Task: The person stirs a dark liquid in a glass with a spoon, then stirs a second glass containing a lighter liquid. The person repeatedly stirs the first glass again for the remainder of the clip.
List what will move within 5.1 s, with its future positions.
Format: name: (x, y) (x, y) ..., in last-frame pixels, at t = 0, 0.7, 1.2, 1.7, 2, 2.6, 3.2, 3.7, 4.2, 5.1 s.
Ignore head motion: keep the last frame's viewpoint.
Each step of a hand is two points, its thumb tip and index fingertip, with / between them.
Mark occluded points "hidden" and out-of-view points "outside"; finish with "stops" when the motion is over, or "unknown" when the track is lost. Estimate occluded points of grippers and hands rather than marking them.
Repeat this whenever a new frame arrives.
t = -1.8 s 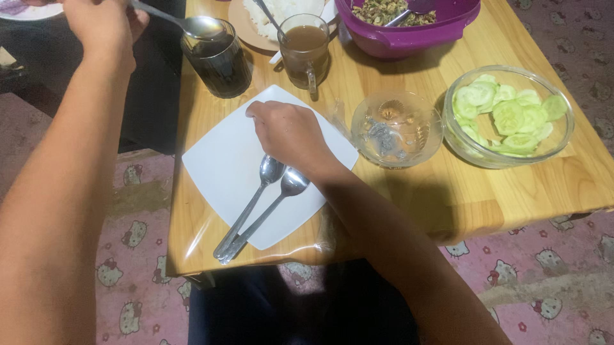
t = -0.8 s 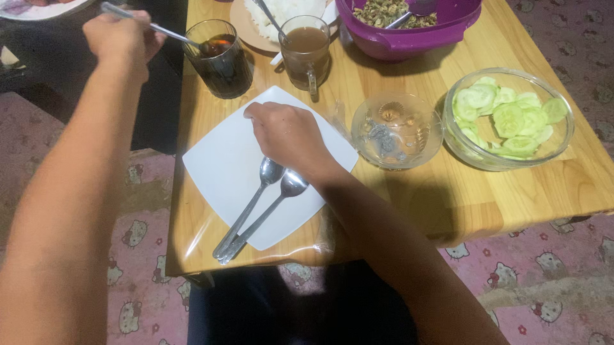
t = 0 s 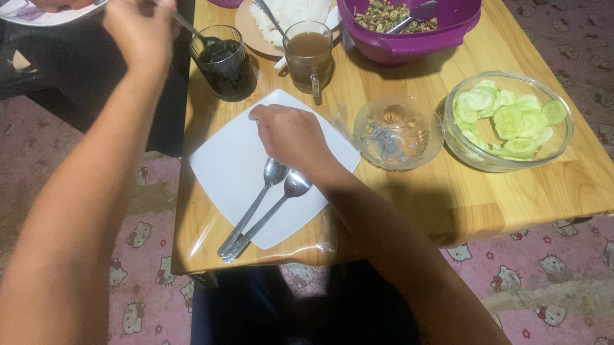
metal stirring spoon: (188, 27) (202, 34) (185, 39) (206, 41) stops
left hand: outside (193, 11)/(190, 9) (169, 15)/(176, 33) (193, 94)/(191, 79) (184, 96)/(178, 88) (206, 96)/(207, 111) (207, 93)/(211, 110) (209, 94)/(211, 111) (215, 99)/(206, 102) (235, 102)/(206, 107)
right hand: (260, 121)/(254, 117) (262, 120)/(255, 117) (264, 122)/(257, 118) (278, 118)/(272, 112) (289, 113)/(281, 107) (291, 116)/(283, 111) (293, 117)/(283, 110) (293, 117)/(285, 111) (290, 116)/(282, 110) (277, 97)/(268, 76)

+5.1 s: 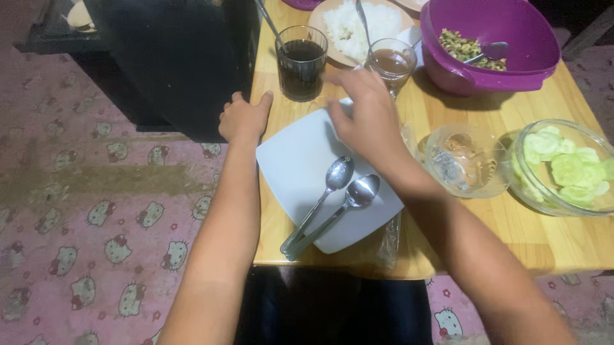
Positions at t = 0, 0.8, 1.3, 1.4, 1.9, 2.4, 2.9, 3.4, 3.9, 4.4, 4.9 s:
metal stirring spoon: (274, 31) (274, 31) (274, 31) (274, 31) (284, 32) (309, 45) (318, 52) stops
left hand: (271, 95)/(238, 94) (311, 114)/(285, 62) (322, 116)/(281, 54) (321, 115)/(282, 53) (321, 114)/(286, 64) (322, 113)/(288, 63) (322, 114)/(284, 58) (313, 100)/(275, 51) (313, 99)/(274, 50) (312, 98)/(269, 47) (310, 98)/(267, 48)
right hand: (332, 100)/(329, 79) (300, 84)/(323, 14) (297, 95)/(322, 4) (293, 97)/(320, 7) (283, 41)/outside (305, 37)/(309, 19) (310, 41)/(313, 20) (313, 38)/(314, 13) (315, 39)/(316, 12) (306, 44)/(309, 29) (309, 45)/(313, 35)

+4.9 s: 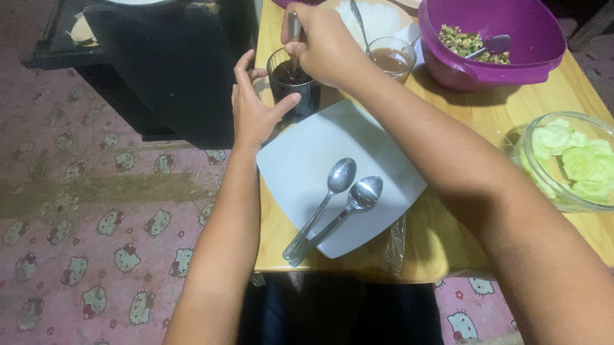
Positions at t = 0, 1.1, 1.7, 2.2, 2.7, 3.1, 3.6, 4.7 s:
metal stirring spoon: (294, 54) (290, 41) (299, 41) (299, 41) (301, 40) (305, 33) (300, 39) (300, 38)
left hand: (298, 98)/(251, 51) (298, 97)/(252, 50) (301, 100)/(255, 52) (301, 97)/(255, 51) (301, 98)/(264, 65) (299, 100)/(267, 72) (297, 98)/(268, 67) (301, 97)/(262, 55)

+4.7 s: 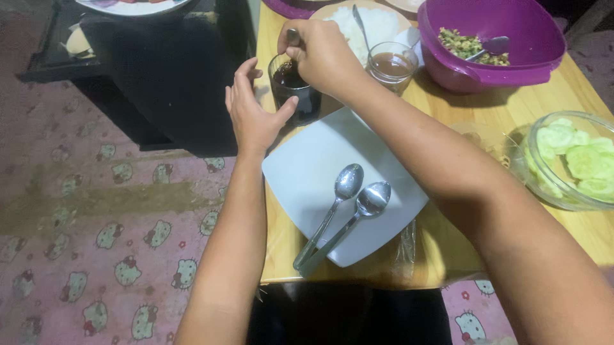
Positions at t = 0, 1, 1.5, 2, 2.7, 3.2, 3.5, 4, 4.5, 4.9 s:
metal stirring spoon: (293, 42) (299, 54) (303, 45) (305, 43) (324, 55) (331, 56) (331, 46) (323, 57) (328, 60) (336, 42)
left hand: (295, 101)/(255, 60) (294, 97)/(254, 56) (294, 100)/(253, 57) (296, 99)/(255, 57) (291, 95)/(253, 55) (244, 72)/(235, 58) (242, 71)/(235, 60) (250, 72)/(260, 64) stops
right hand: (289, 50)/(285, 45) (293, 56)/(289, 48) (300, 53)/(294, 43) (301, 50)/(295, 42) (316, 51)/(317, 45) (342, 42)/(353, 35) (351, 31)/(363, 23) (323, 52)/(328, 45) (351, 48)/(358, 39) (358, 29)/(368, 22)

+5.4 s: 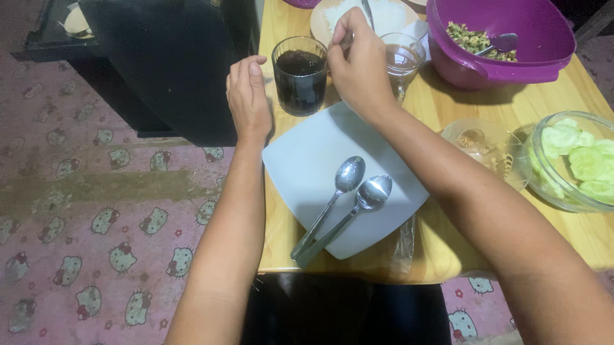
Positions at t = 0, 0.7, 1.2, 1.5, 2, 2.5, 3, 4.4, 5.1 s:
metal stirring spoon: (338, 48) (344, 37) (328, 41) (333, 44) (338, 54) (332, 30) (317, 47) (319, 47) (331, 56)
left hand: (251, 64)/(264, 61) (250, 63)/(264, 59) (294, 82)/(269, 61) (299, 86)/(269, 61) (301, 86)/(268, 57) (307, 92)/(268, 59) (280, 74)/(267, 61) (266, 73)/(267, 64) (263, 73)/(265, 64)
right hand: (337, 44)/(341, 38) (376, 22)/(386, 13) (337, 26)/(340, 17) (330, 42)/(336, 34) (367, 38)/(375, 30) (347, 11)/(349, 14) (312, 43)/(316, 33) (319, 32)/(321, 23) (345, 39)/(348, 30)

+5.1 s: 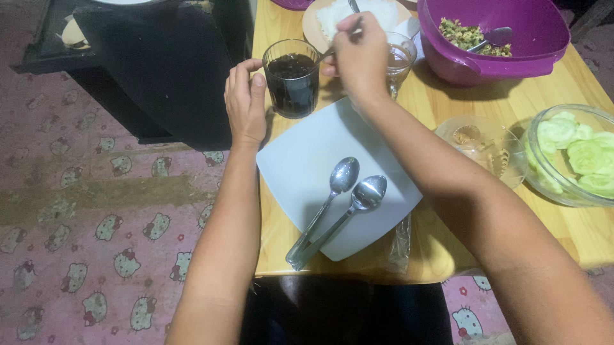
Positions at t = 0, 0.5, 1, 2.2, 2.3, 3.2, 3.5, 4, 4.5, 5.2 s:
metal stirring spoon: (326, 54) (333, 44) (320, 47) (291, 22) (294, 19) (312, 40) (311, 44) (314, 48) (317, 46) (324, 53)
right hand: (339, 36)/(342, 27) (362, 27)/(367, 19) (327, 37)/(326, 30) outside outside (308, 26)/(313, 18) (310, 31)/(315, 23) (315, 29)/(316, 22) (320, 26)/(319, 21) (351, 25)/(346, 26)

